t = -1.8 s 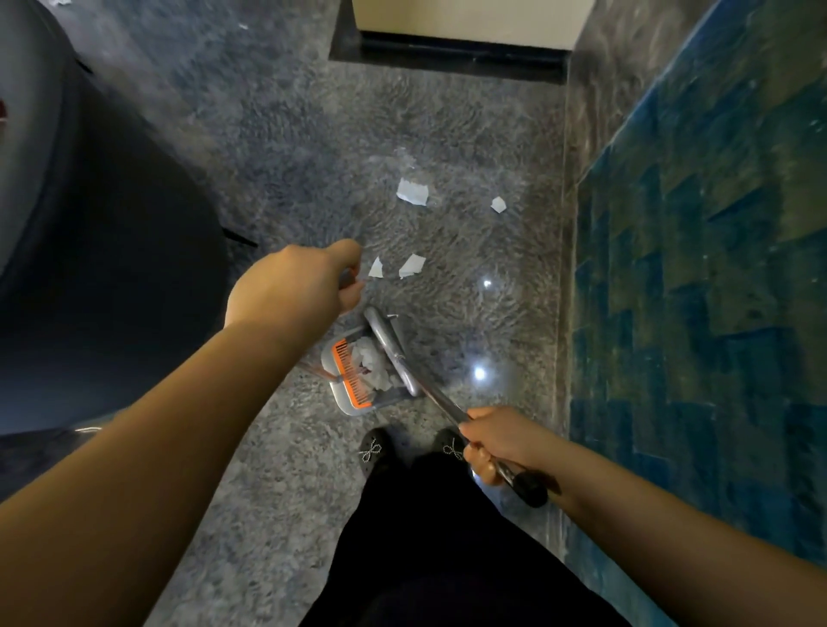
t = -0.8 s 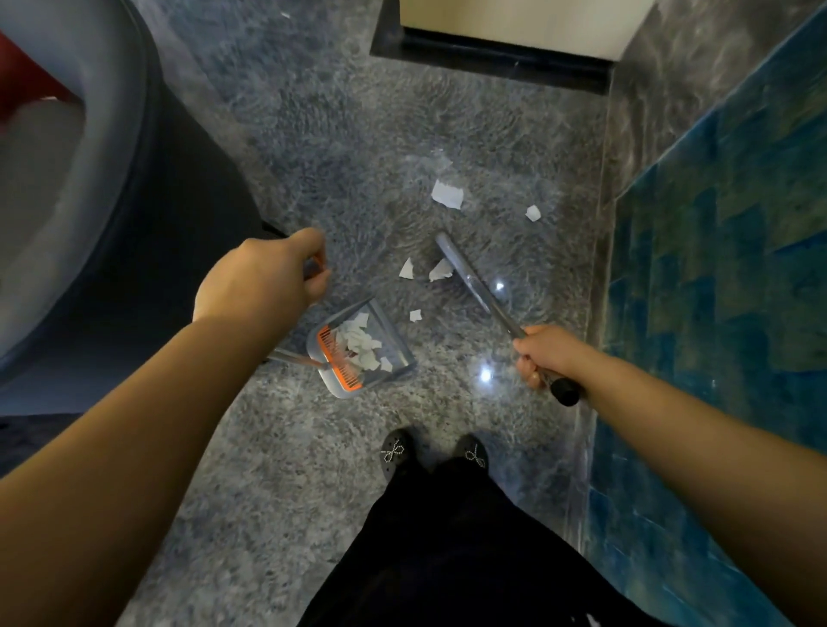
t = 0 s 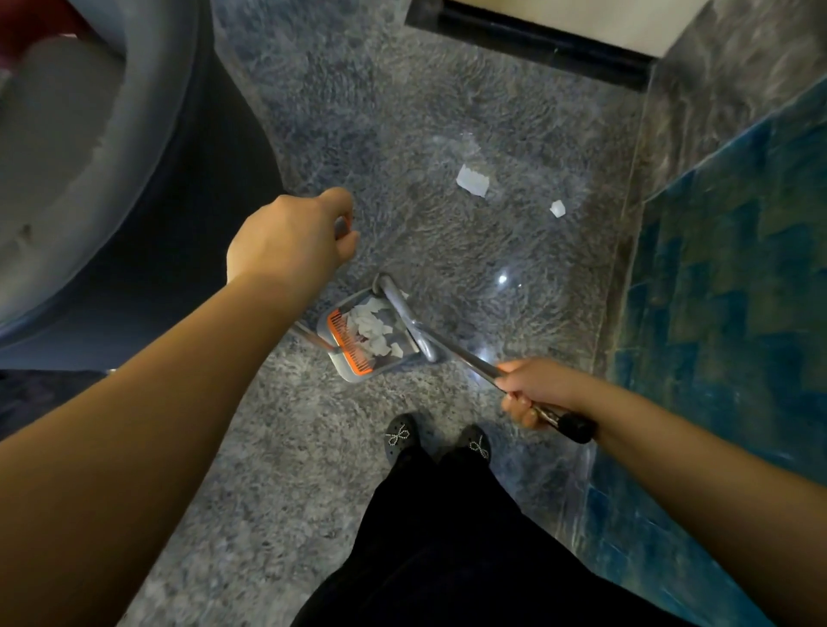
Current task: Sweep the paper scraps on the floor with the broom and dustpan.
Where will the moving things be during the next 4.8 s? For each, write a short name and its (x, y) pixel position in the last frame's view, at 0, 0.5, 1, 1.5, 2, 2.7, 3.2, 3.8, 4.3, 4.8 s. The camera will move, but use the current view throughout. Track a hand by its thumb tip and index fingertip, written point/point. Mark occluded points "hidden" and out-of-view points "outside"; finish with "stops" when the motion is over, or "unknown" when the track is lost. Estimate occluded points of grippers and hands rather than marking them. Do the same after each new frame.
gray broom with metal handle: (447, 345) (465, 299) (452, 309) (444, 301) (425, 366) (500, 298) (588, 181) (590, 73) (555, 138) (543, 159)
gray dustpan with orange comb: (368, 336) (364, 339) (358, 337) (334, 354) (335, 361) (376, 304) (498, 147) (548, 27) (537, 34) (524, 68)
pile of white paper scraps: (372, 328) (370, 335) (363, 334) (337, 349) (343, 361) (376, 301) (500, 145) (549, 26) (540, 30) (530, 65)
oblong white paper scrap: (420, 279) (385, 302) (383, 302) (346, 311) hidden hidden hidden hidden hidden hidden
left hand: (351, 225)/(335, 227) (345, 234)/(329, 235) (331, 242)/(314, 242) (279, 246)/(258, 250) (281, 250)/(264, 256) (328, 198)/(312, 204) (469, 61)/(452, 60) outside outside outside
right hand: (495, 384)/(484, 370) (500, 346)/(496, 321) (476, 339)/(480, 320) (471, 335)/(472, 313) (487, 396)/(475, 371) (547, 358)/(532, 321) (620, 227)/(601, 224) (613, 108)/(603, 99) (579, 173)/(574, 166) (564, 203)/(562, 194)

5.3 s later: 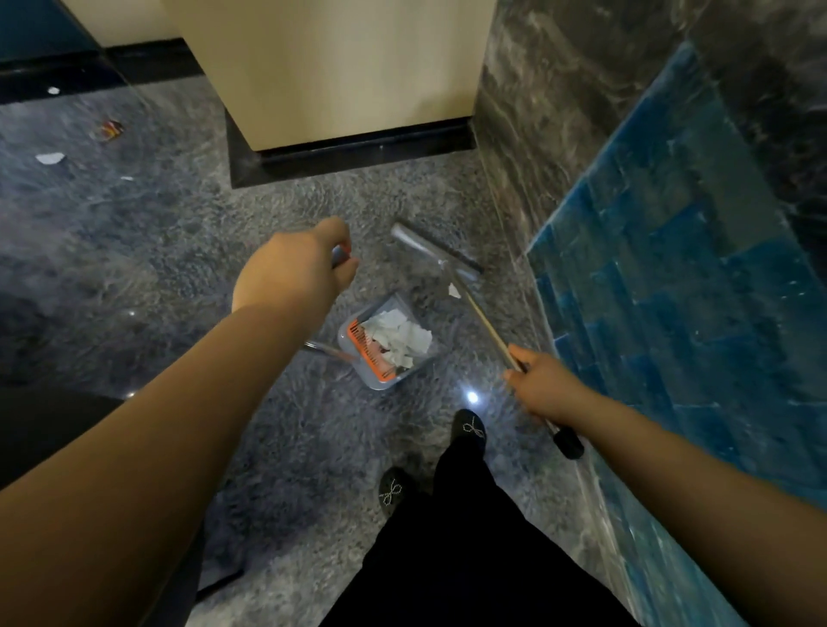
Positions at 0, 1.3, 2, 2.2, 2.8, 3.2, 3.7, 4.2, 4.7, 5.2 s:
gray broom with metal handle: (481, 317) (448, 369) (383, 307) (354, 270) (280, 260) (299, 369) (316, 624) outside outside hidden
gray dustpan with orange comb: (386, 343) (400, 334) (273, 326) (234, 291) (161, 304) (240, 487) outside outside hidden hidden
pile of white paper scraps: (395, 339) (405, 329) (279, 319) (237, 284) (160, 296) (237, 479) outside outside hidden hidden
left hand: (356, 252)/(341, 249) (397, 225)/(385, 224) (189, 253)/(172, 256) (146, 233)/(129, 238) (77, 291)/(64, 313) (133, 533)/(123, 560) outside outside unknown
right hand: (505, 366)/(508, 340) (472, 431)/(459, 416) (413, 354)/(416, 324) (389, 310)/(386, 287) (331, 274)/(327, 256) (357, 356)/(342, 339) (347, 556)/(340, 558) outside outside unknown

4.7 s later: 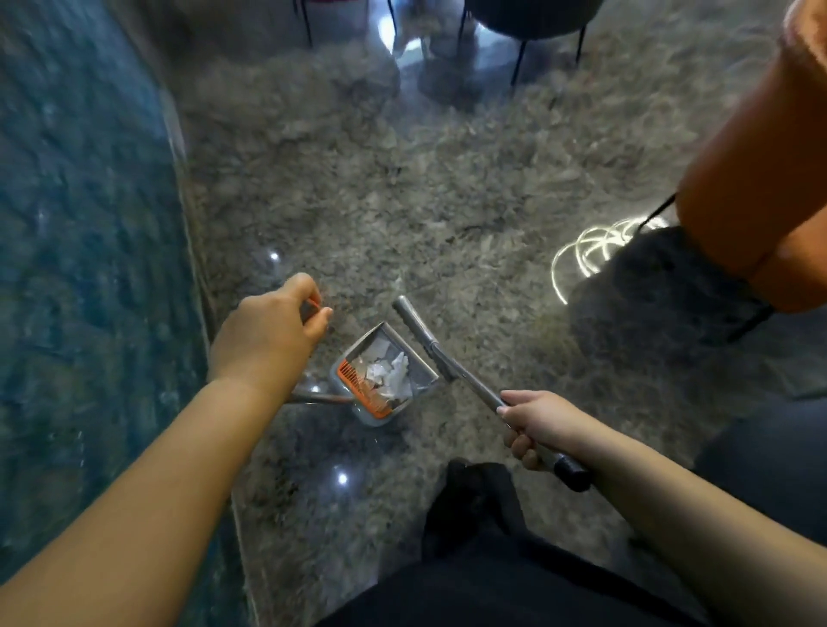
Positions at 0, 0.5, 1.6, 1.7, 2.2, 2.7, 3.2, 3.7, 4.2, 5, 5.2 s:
gray broom with metal handle: (465, 376) (396, 216) (319, 22) (307, 13) outside outside outside outside outside outside outside
gray dustpan with orange comb: (382, 375) (339, 199) outside outside outside outside outside outside outside outside outside
pile of white paper scraps: (386, 374) (343, 198) outside outside outside outside outside outside outside outside outside
left hand: (328, 301)/(312, 304) (279, 153)/(268, 154) outside outside outside outside outside outside outside outside outside
right hand: (496, 405)/(485, 396) (428, 241)/(418, 232) (340, 33)/(333, 31) (329, 23)/(322, 22) outside outside outside outside outside outside outside

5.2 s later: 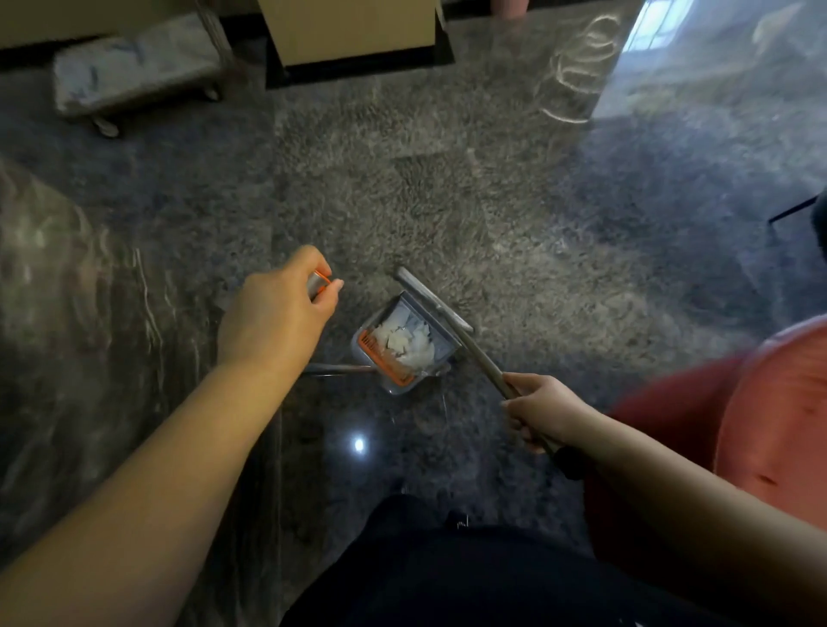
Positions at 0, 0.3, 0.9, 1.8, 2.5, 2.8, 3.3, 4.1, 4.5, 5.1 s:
gray broom with metal handle: (474, 352) (469, 229) (508, 61) outside outside outside outside outside outside outside
gray dustpan with orange comb: (403, 345) (405, 187) (465, 0) outside outside outside outside outside outside outside
pile of white paper scraps: (406, 341) (407, 187) outside outside outside outside outside outside outside outside
left hand: (336, 276)/(319, 272) (358, 128)/(343, 121) outside outside outside outside outside outside outside outside
right hand: (503, 398)/(490, 369) (488, 263)/(481, 246) (525, 79)/(520, 78) outside outside outside outside outside outside outside

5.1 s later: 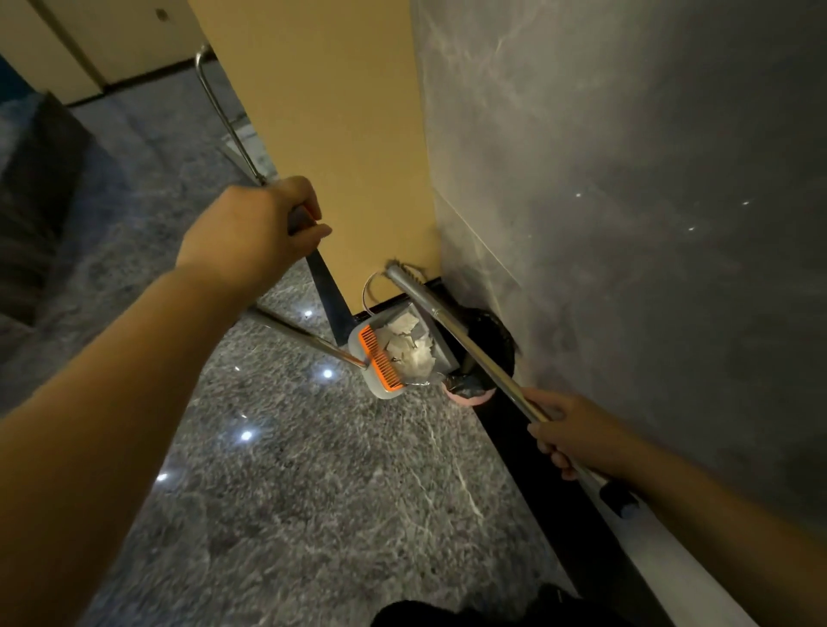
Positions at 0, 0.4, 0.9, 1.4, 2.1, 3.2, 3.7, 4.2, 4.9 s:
gray broom with metal handle: (473, 350) (546, 361) (587, 361) (597, 355) (600, 360) (599, 363) (594, 359) stops
gray dustpan with orange comb: (399, 350) (493, 344) (547, 334) (569, 316) (590, 323) (585, 322) (575, 315) stops
pile of white paper scraps: (408, 345) (504, 340) (559, 332) (579, 313) (604, 324) (604, 334) (595, 332) (592, 328) hidden
left hand: (329, 227)/(312, 212) (472, 211)/(455, 190) (571, 197)/(556, 177) (603, 214)/(588, 198) (605, 261)/(595, 246) (610, 242)/(606, 225) (588, 227)/(584, 206) (601, 236)/(597, 218) (616, 234)/(611, 219)
right hand: (530, 425)/(515, 385) (604, 434)/(585, 397) (646, 433)/(621, 400) (641, 428)/(619, 397) (638, 433)/(621, 400) (644, 442)/(623, 405) (638, 438)/(615, 403) stops

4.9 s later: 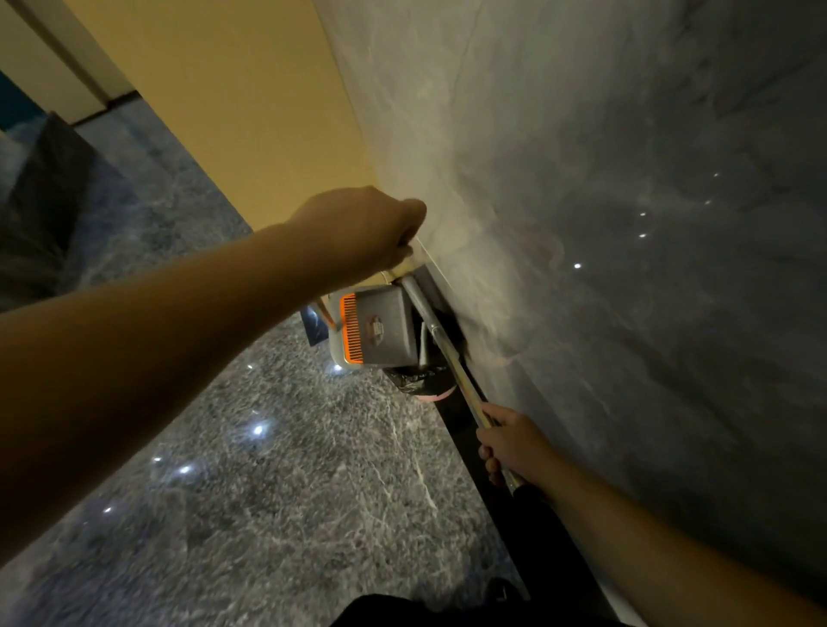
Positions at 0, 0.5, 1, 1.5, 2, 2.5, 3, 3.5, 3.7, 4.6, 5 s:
gray broom with metal handle: (452, 361) (448, 364) (393, 360) (228, 419) (55, 490) outside outside outside outside outside outside
gray dustpan with orange comb: (375, 327) (358, 338) (278, 383) (52, 507) outside outside outside outside outside outside outside
left hand: (406, 249)/(402, 234) (365, 250)/(357, 231) (209, 286)/(190, 264) outside outside outside outside outside outside outside outside
right hand: (482, 437)/(474, 402) (476, 440)/(475, 405) (414, 437)/(415, 398) (259, 487)/(266, 445) (83, 532)/(97, 499) outside outside outside outside outside outside

